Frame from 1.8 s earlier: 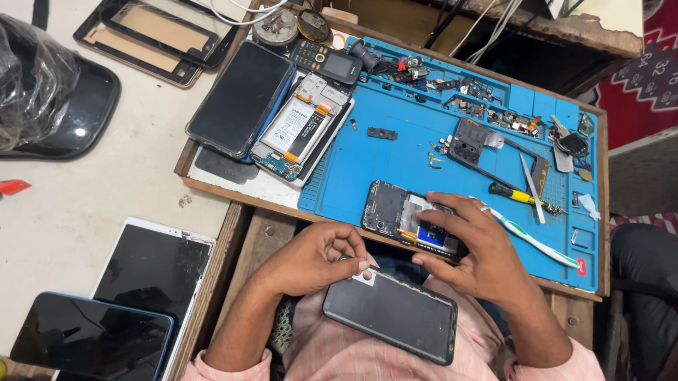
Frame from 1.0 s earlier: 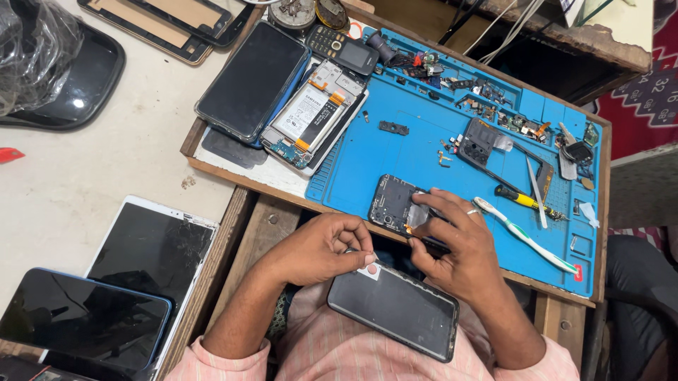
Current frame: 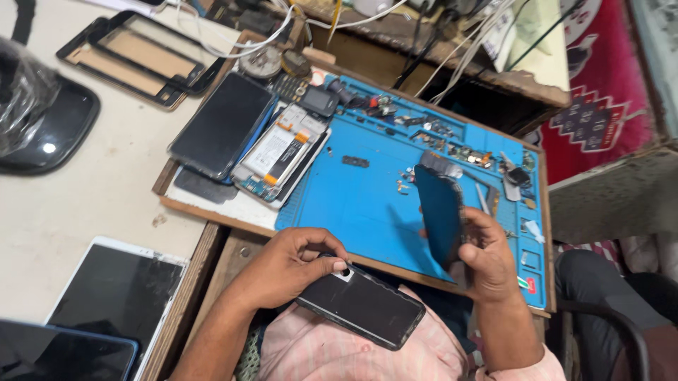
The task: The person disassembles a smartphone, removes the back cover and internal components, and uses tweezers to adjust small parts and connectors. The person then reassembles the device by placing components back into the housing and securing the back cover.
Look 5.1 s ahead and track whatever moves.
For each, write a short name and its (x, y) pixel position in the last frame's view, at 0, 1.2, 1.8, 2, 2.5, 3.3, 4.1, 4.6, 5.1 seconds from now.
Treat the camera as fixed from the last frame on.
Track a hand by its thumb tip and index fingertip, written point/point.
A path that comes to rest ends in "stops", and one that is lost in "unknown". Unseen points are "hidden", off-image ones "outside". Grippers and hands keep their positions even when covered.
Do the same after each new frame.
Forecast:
opened smartphone with exposed battery: (440, 217) (409, 239) (406, 227) (401, 222) stops
black phone back cover: (360, 305) (399, 316) (398, 310) (395, 306) (397, 312) stops
left hand: (341, 265)/(344, 263) (416, 222)/(400, 206) (411, 211)/(390, 191) (403, 210)/(383, 191) (411, 215)/(382, 191) stops
right hand: (464, 249)/(455, 206) (431, 279)/(428, 255) (431, 254)/(426, 246) (427, 246)/(424, 240) (429, 246)/(429, 240) (434, 245)/(430, 239) (431, 243)/(429, 240) stops

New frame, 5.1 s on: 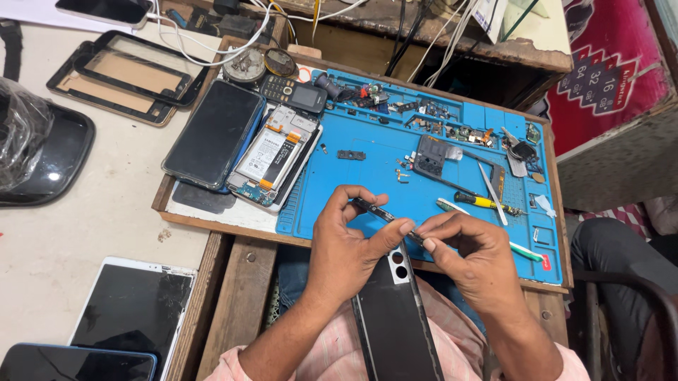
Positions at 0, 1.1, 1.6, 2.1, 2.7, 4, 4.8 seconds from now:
black phone back cover: (394, 321) (389, 319) (391, 319) (387, 317) (382, 311) (377, 307) (377, 306)
right hand: (426, 243)/(427, 241) (428, 242)/(425, 240) (423, 242)/(421, 241) (421, 251)/(421, 230) (425, 238)/(424, 227) (433, 222)/(427, 215) (429, 218)/(424, 214)

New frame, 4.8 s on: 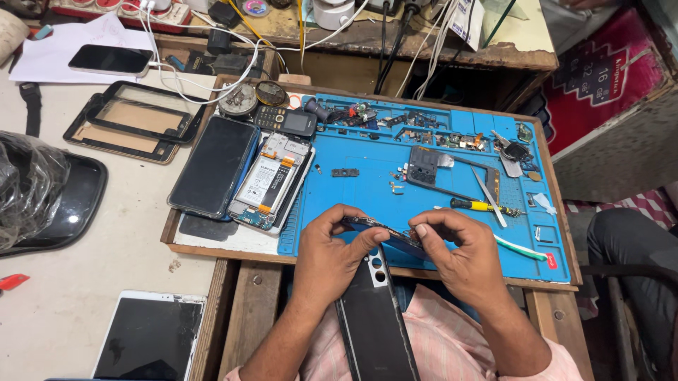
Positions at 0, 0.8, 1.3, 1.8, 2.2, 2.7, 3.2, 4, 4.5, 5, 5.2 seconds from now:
opened smartphone with exposed battery: (388, 236) (387, 229) (383, 213) (392, 208) (404, 190) stops
black phone back cover: (374, 320) (362, 297) (363, 268) (364, 243) (365, 226) stops
left hand: (387, 234)/(369, 225) (372, 215)/(367, 218) (360, 204)/(355, 208) (370, 206)/(366, 211) (384, 185)/(383, 194) stops
right hand: (419, 228)/(414, 224) (408, 229)/(405, 222) (411, 203)/(412, 201) (414, 197)/(417, 196) (418, 187)/(417, 180) (419, 189)/(417, 178) (416, 183)/(417, 178) stops

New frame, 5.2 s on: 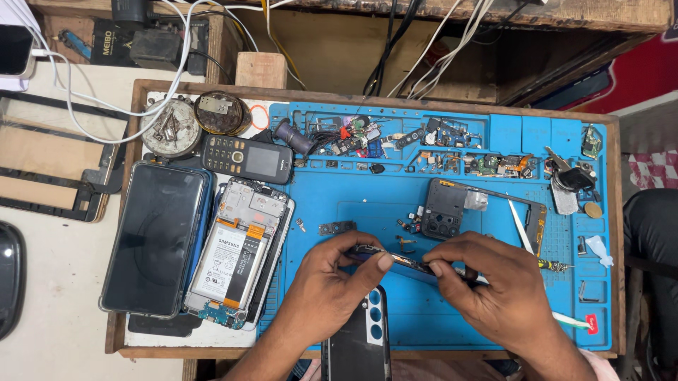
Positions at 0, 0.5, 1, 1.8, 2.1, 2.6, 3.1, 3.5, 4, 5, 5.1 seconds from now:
opened smartphone with exposed battery: (411, 265) (411, 264) (412, 264) (412, 263) (412, 263) (412, 263) (419, 288) (410, 312) (392, 299) (397, 299) (397, 299)
black phone back cover: (357, 340) (357, 341) (358, 342) (358, 343) (358, 343) (358, 344) (343, 353) (322, 376) (297, 359) (297, 337) (294, 334)
left hand: (388, 259)/(384, 258) (390, 258)/(385, 257) (391, 259)/(384, 258) (390, 258)/(384, 257) (390, 258)/(385, 256) (390, 258)/(384, 256) (383, 287)/(383, 259) (370, 346)/(387, 282) (297, 283)/(282, 223) (295, 255)/(280, 227) (293, 253)/(276, 223)
right hand: (432, 266)/(432, 256) (433, 267)/(433, 256) (432, 268)/(433, 257) (431, 268)/(434, 256) (431, 267)/(434, 256) (431, 266)/(433, 257) (440, 336)/(439, 259) (435, 356)/(422, 266) (404, 346)/(399, 287) (411, 260)/(410, 251) (411, 260)/(410, 250)

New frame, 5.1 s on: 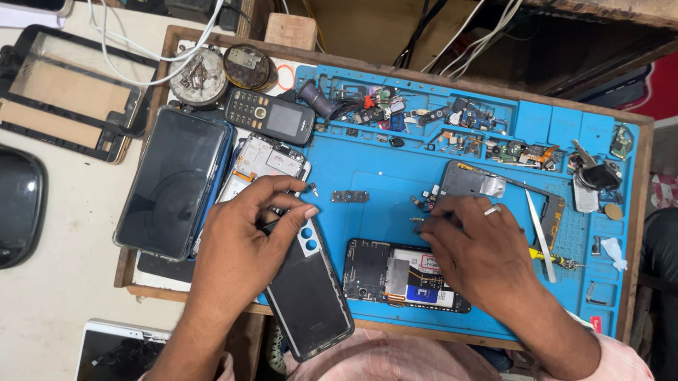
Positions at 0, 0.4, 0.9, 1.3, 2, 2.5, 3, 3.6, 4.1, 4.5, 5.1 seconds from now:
opened smartphone with exposed battery: (407, 275) (407, 275) (407, 275) (407, 275) (407, 275) (410, 279) (422, 286) (412, 247) (406, 246) (410, 243) (390, 242)
black phone back cover: (306, 290) (315, 278) (334, 281) (334, 243) stops
tiny orange flex connector: (418, 229) (460, 232) (451, 240) (422, 258) (415, 257) hidden hidden hidden hidden hidden hidden
left hand: (313, 214)/(299, 185) (318, 204)/(313, 178) (329, 203)/(335, 186) (427, 284)/(438, 260) (425, 277)/(425, 264) (407, 263)/(410, 247) (386, 252)/(394, 232) (443, 301)/(427, 211) (426, 283)/(408, 225) (433, 276)/(418, 213) (311, 225)/(385, 177)
right hand: (428, 240)/(428, 230) (470, 232)/(457, 240) (462, 243)/(459, 256) (430, 271)/(431, 275) (432, 280)/(422, 259) (431, 303)/(442, 254) (458, 339)/(453, 284) (471, 291)/(453, 250) (458, 293)/(448, 242) (457, 290)/(445, 238) (408, 290)/(424, 253)

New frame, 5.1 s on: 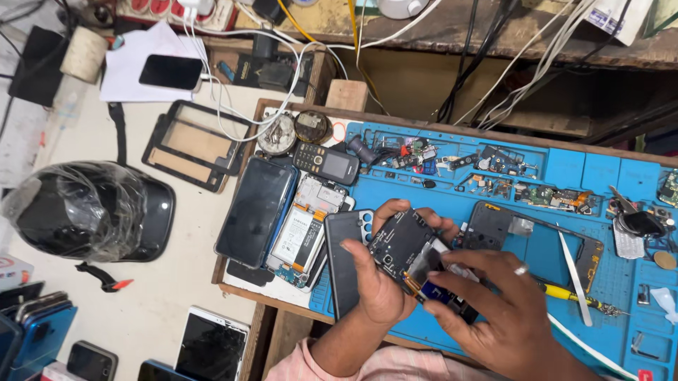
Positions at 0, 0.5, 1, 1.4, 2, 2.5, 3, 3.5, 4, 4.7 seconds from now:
opened smartphone with exposed battery: (422, 265) (419, 258) (413, 250) (419, 251) (420, 250) (423, 252) (424, 253) (424, 260) (408, 263) (411, 261)
tiny orange flex connector: hidden hidden hidden hidden hidden hidden hidden hidden (497, 277) (505, 263)
left hand: (341, 243)/(405, 207) (348, 250)/(413, 207) (336, 249)/(393, 199) (344, 245)/(402, 198) (352, 234)/(404, 194) (359, 232)/(409, 193) (361, 235)/(412, 194) (355, 228)/(408, 192) (326, 216)/(391, 192) (321, 212)/(384, 188)
right hand: (427, 307)/(439, 274) (421, 290)/(424, 271) (415, 296)/(422, 270) (421, 286)/(428, 274) (423, 280)/(427, 267) (432, 277)/(429, 262) (428, 274)/(429, 265) (465, 267)/(470, 260) (505, 283)/(512, 275) (534, 269)/(523, 273)

